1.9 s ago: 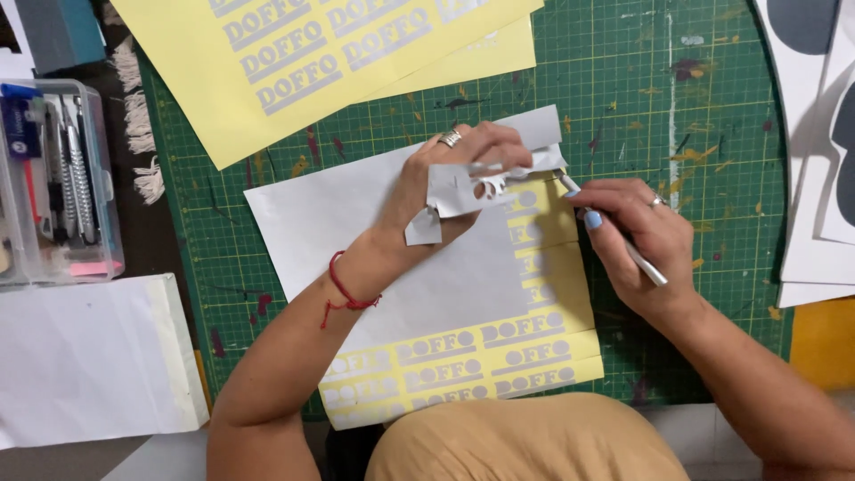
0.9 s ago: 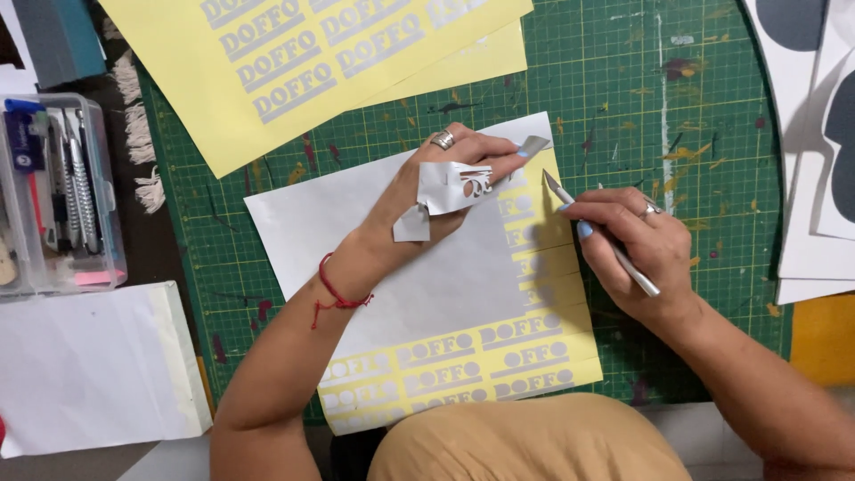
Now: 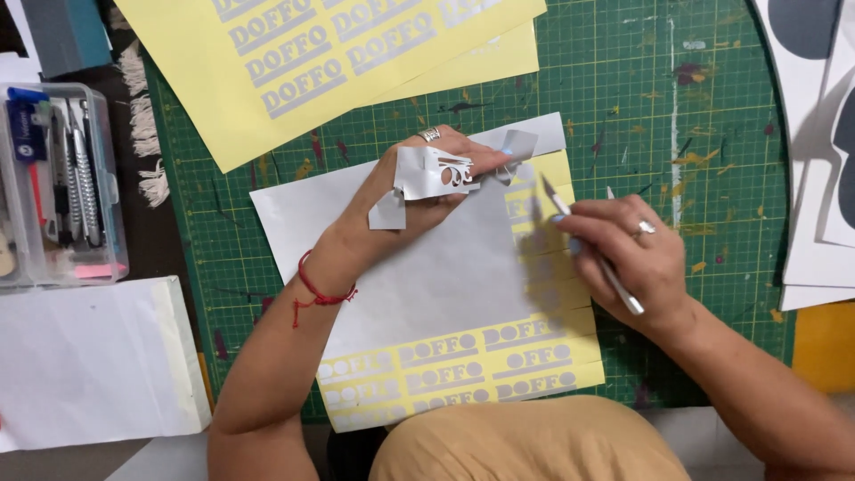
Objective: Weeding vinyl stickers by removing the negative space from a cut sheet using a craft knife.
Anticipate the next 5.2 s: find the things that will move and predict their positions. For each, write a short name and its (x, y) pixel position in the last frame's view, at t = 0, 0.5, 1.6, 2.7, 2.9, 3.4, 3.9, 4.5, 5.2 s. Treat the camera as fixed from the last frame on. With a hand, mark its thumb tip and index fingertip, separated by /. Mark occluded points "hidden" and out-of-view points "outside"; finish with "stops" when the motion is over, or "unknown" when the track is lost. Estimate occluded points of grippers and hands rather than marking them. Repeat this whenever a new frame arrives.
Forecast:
silver craft knife: (590, 244) (568, 236) (562, 244) (565, 243) (559, 238) (563, 238) (555, 238) stops
silver vinyl scrap strip: (517, 148) (512, 156) (501, 162) (499, 162) (498, 162) (498, 166) (497, 166) (496, 165) (495, 151)
left hand: (476, 182)/(510, 159) (472, 185)/(505, 160) (460, 185)/(489, 175) (477, 182)/(489, 180) (478, 181)/(488, 181) (481, 185)/(486, 186) (482, 186)/(487, 185) (480, 182)/(486, 185) (473, 170)/(485, 166)
right hand: (580, 233)/(564, 222) (555, 241)/(541, 216) (546, 245)/(536, 226) (550, 246)/(536, 228) (547, 246)/(533, 223) (551, 241)/(536, 220) (544, 242)/(531, 222) (542, 248)/(530, 228) (543, 247)/(529, 229)

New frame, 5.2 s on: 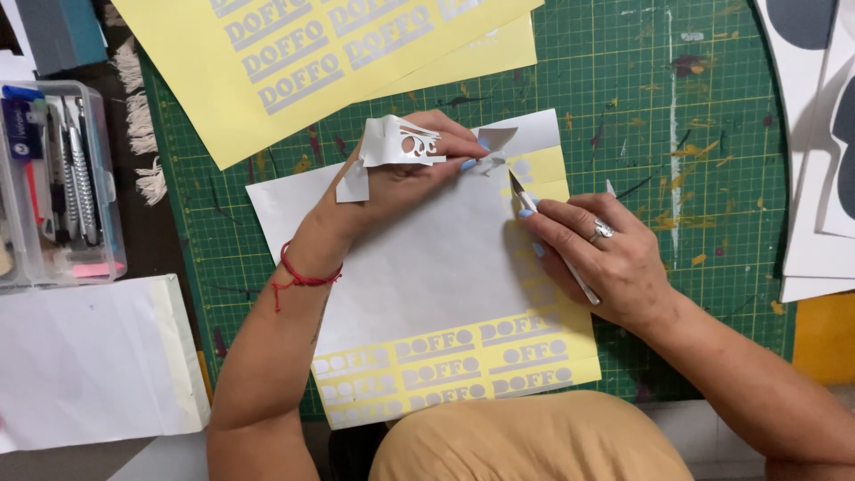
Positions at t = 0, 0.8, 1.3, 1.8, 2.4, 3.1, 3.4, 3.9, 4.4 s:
silver craft knife: (553, 237) (553, 237) (598, 172) (440, 152) (573, 211) (579, 219) stops
silver vinyl scrap strip: (493, 144) (470, 124) (514, 191) (440, 151) (448, 174) stops
left hand: (471, 164)/(483, 159) (459, 140)/(446, 125) (499, 187)/(503, 125) (489, 161)/(504, 110) (482, 181)/(487, 148) (482, 182)/(485, 155) (484, 171)/(479, 174) (486, 176)/(478, 187) (487, 180)/(486, 189)
right hand: (542, 240)/(528, 223) (544, 241)/(529, 219) (544, 212)/(561, 168) (482, 158)/(443, 159) (553, 211)/(539, 194) (552, 199)/(545, 207) (549, 202)/(544, 208) stops

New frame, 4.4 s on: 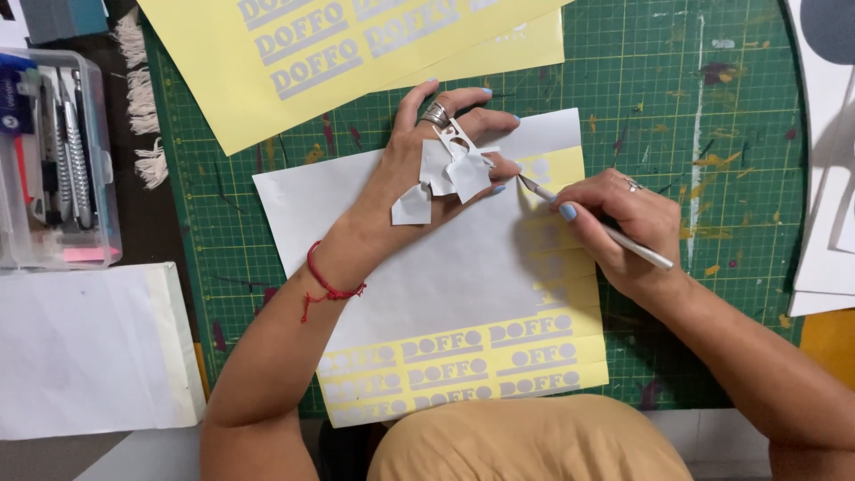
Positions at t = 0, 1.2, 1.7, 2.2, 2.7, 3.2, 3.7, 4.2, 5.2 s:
silver craft knife: (594, 222) (644, 201) (588, 227) (576, 225) (571, 226) (571, 223) (571, 222) (579, 232) (546, 269)
silver vinyl scrap strip: (469, 175) (462, 166) (470, 175) (468, 167) (466, 164) (473, 177) (483, 169) (508, 147) (512, 101)
left hand: (511, 178)/(508, 187) (498, 143)/(507, 146) (515, 175)/(513, 142) (518, 174)/(513, 124) (518, 174)/(503, 133) (516, 174)/(498, 163) (509, 147)/(509, 157) (512, 135)/(513, 148) (537, 106)/(534, 116)
right hand: (566, 204)/(560, 206) (640, 212)/(596, 196) (565, 216)/(556, 203) (563, 218)/(543, 198) (557, 216)/(536, 200) (557, 214)/(537, 196) (560, 212)/(537, 194) (561, 225)/(546, 211) (517, 270)/(515, 249)

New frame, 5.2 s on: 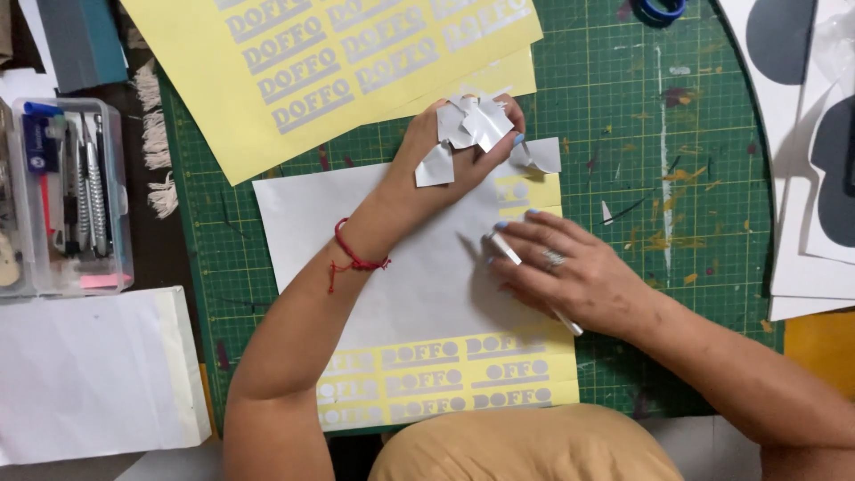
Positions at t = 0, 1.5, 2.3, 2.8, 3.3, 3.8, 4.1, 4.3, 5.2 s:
silver craft knife: (532, 281) (598, 216) (585, 220) (577, 223) (552, 214) (544, 219) (583, 230) (588, 227) (593, 233)
partly weeded silver vinyl sheet on yellow backing: (427, 287) (427, 286) (427, 286) (427, 286) (422, 282) (427, 288) (450, 289) stops
silver vinyl scrap strip: (489, 127) (501, 161) (462, 117) (441, 116) (432, 110) (455, 122) (507, 112) (495, 126) (466, 199)
silver vinyl corner scrap strip: (538, 155) (542, 148) (525, 126) (505, 128) (495, 130) (515, 136) (556, 134) (556, 131) (526, 140)
left hand: (512, 130)/(510, 139) (508, 174)/(519, 166) (484, 141)/(519, 130) (473, 157)/(495, 137) (463, 150)/(489, 137) (480, 155)/(505, 140) (512, 145)/(544, 141) (509, 155)/(542, 134) (504, 184)/(519, 158)
right hand: (505, 283)/(501, 263) (575, 195)/(550, 202) (559, 201)/(546, 208) (551, 212)/(544, 211) (535, 215)/(527, 187) (534, 239)/(518, 191) (563, 252)/(556, 199) (569, 238)/(564, 193) (582, 215)/(562, 204)

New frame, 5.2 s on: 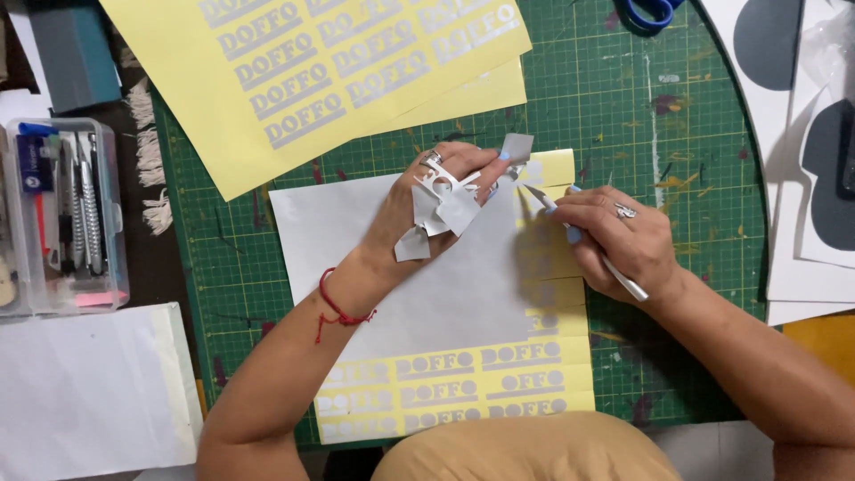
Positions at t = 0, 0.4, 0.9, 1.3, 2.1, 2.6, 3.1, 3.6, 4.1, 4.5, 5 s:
silver craft knife: (585, 242) (579, 237) (577, 236) (578, 237) (570, 232) (573, 231) (570, 231) (571, 229) (568, 229) stops
right hand: (574, 224)/(554, 213) (571, 223)/(549, 212) (570, 223)/(548, 210) (567, 223)/(544, 213) (562, 222)/(542, 208) (565, 219)/(545, 207) (562, 222)/(543, 206) stops

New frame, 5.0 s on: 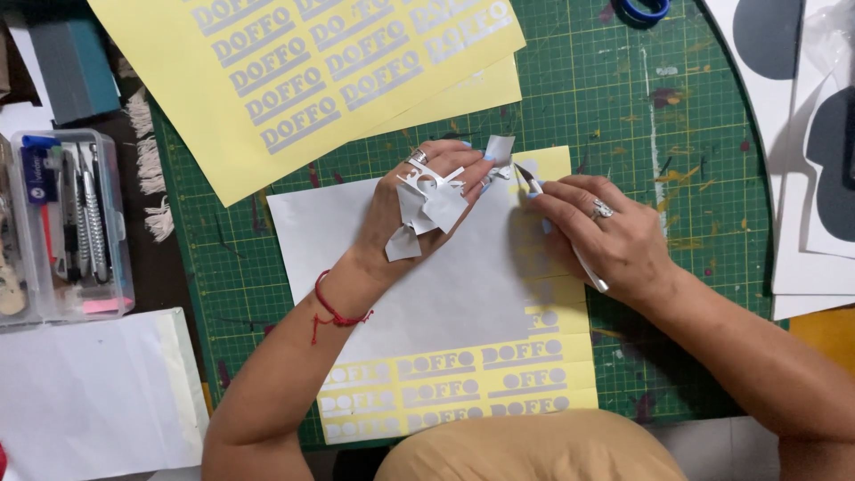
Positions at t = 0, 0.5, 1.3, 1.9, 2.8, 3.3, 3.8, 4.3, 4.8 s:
silver craft knife: (560, 227) (560, 228) (593, 212) (660, 162) (588, 211) (562, 205) (568, 236) (566, 233) (563, 229)
silver vinyl corner scrap strip: (498, 151) (488, 142) (498, 174) (585, 160) hidden hidden hidden hidden hidden
left hand: (484, 191)/(492, 173) (472, 182)/(480, 161) (476, 188)/(484, 180) (511, 213)/(531, 189) (474, 180)/(482, 174) (479, 191)/(481, 177) (480, 185)/(491, 173) (480, 189)/(489, 178) (478, 191)/(497, 170)
right hand: (553, 219)/(536, 202) (552, 221)/(536, 204) (573, 219)/(555, 202) (603, 154)/(605, 147) (549, 204)/(550, 186) (541, 218)/(536, 201) (554, 223)/(541, 214) (558, 216)/(538, 211) (553, 217)/(536, 207)

